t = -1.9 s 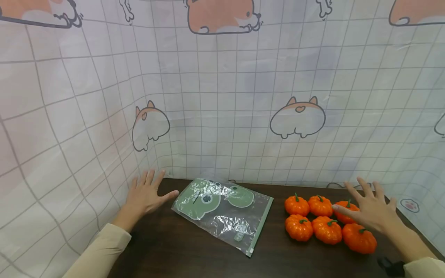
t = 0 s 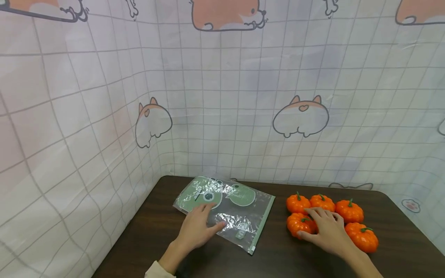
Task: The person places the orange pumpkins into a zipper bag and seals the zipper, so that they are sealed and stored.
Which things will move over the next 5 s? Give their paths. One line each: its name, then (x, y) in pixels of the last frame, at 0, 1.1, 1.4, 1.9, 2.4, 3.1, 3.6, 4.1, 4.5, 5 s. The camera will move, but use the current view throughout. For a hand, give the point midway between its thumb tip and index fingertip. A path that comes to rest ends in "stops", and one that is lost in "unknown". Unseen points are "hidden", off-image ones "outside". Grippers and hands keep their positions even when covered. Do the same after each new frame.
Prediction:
clear zipper bag with green cartoon print: (225, 210) (225, 210) (225, 210) (222, 207) (221, 205) (220, 200) (224, 202) (229, 203) (231, 203) (233, 201)
small orange pumpkin: (300, 225) (293, 223) (291, 223) (291, 223) (288, 224) (286, 223) (279, 222) (270, 226) (264, 230) (266, 228)
left hand: (221, 209) (255, 231) (253, 236) (242, 238) (238, 238) (234, 215) (239, 218) (243, 220) (245, 218) (248, 220)
right hand: (295, 217) (285, 218) (284, 218) (284, 219) (281, 220) (279, 217) (273, 217) (265, 220) (259, 223) (263, 217)

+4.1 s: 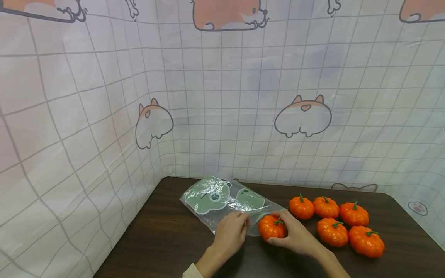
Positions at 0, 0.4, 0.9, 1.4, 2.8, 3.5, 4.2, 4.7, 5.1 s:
small orange pumpkin: (272, 229) (266, 233) (267, 230) (270, 228) (264, 224) (260, 223) (252, 224) (244, 224) (242, 224)
left hand: (245, 222) (246, 220) (249, 222) (252, 224) (251, 225) (248, 222) (239, 220) (231, 216) (226, 217)
right hand: (266, 222) (261, 225) (264, 219) (270, 213) (260, 219) (262, 218) (289, 207) (311, 204) (315, 202)

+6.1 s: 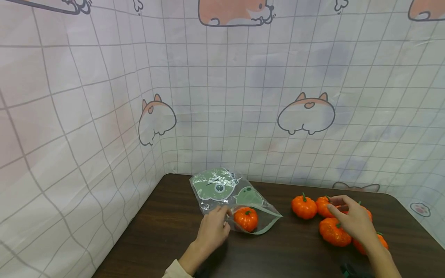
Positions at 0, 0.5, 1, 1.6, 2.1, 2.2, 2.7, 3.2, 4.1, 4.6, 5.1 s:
small orange pumpkin: (335, 232) (335, 232) (335, 232) (335, 232) (335, 232) (335, 232) (330, 230) (324, 230) (317, 217) (304, 218) (296, 222)
right hand: (323, 200) (327, 199) (329, 199) (332, 202) (329, 213) (328, 215) (324, 220) (318, 223) (309, 211) (299, 212) (291, 215)

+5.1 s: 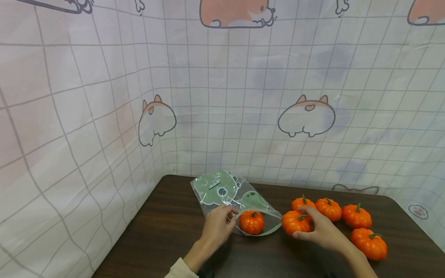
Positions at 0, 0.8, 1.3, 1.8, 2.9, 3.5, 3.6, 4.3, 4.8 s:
small orange pumpkin: (252, 222) (252, 222) (252, 222) (249, 221) (239, 214) (233, 210) (233, 210) (227, 208) (225, 207)
small orange pumpkin: (297, 224) (283, 230) (275, 233) (269, 232) (258, 229) (253, 228) (252, 227) (246, 225) (245, 224)
right hand: (292, 217) (278, 223) (272, 225) (265, 226) (261, 227) (255, 227) (254, 227) (250, 227) (246, 226)

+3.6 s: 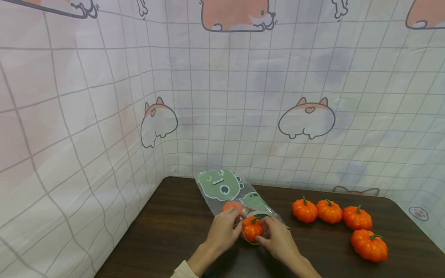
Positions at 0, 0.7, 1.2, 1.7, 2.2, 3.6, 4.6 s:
small orange pumpkin: (234, 211) (228, 209) (226, 208) stops
right hand: (255, 228) (250, 228) (247, 227) (254, 226) (284, 205) (298, 208) (297, 214)

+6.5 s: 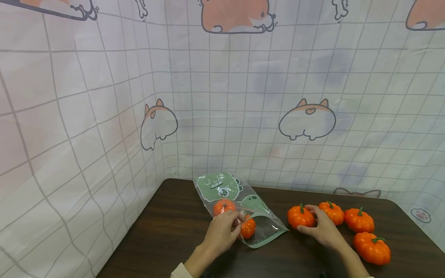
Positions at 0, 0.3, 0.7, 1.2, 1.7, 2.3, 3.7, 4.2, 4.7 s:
small orange pumpkin: (246, 227) (246, 227) (246, 227) (246, 227) (246, 227) (246, 227) (243, 221) (236, 214) (234, 211)
small orange pumpkin: (301, 218) (299, 215) (294, 214) (290, 213) (283, 216) (270, 235) (256, 236) (251, 234) (249, 231)
right hand: (297, 214) (295, 210) (292, 208) (289, 208) (283, 210) (269, 228) (254, 230) (248, 228) (244, 226)

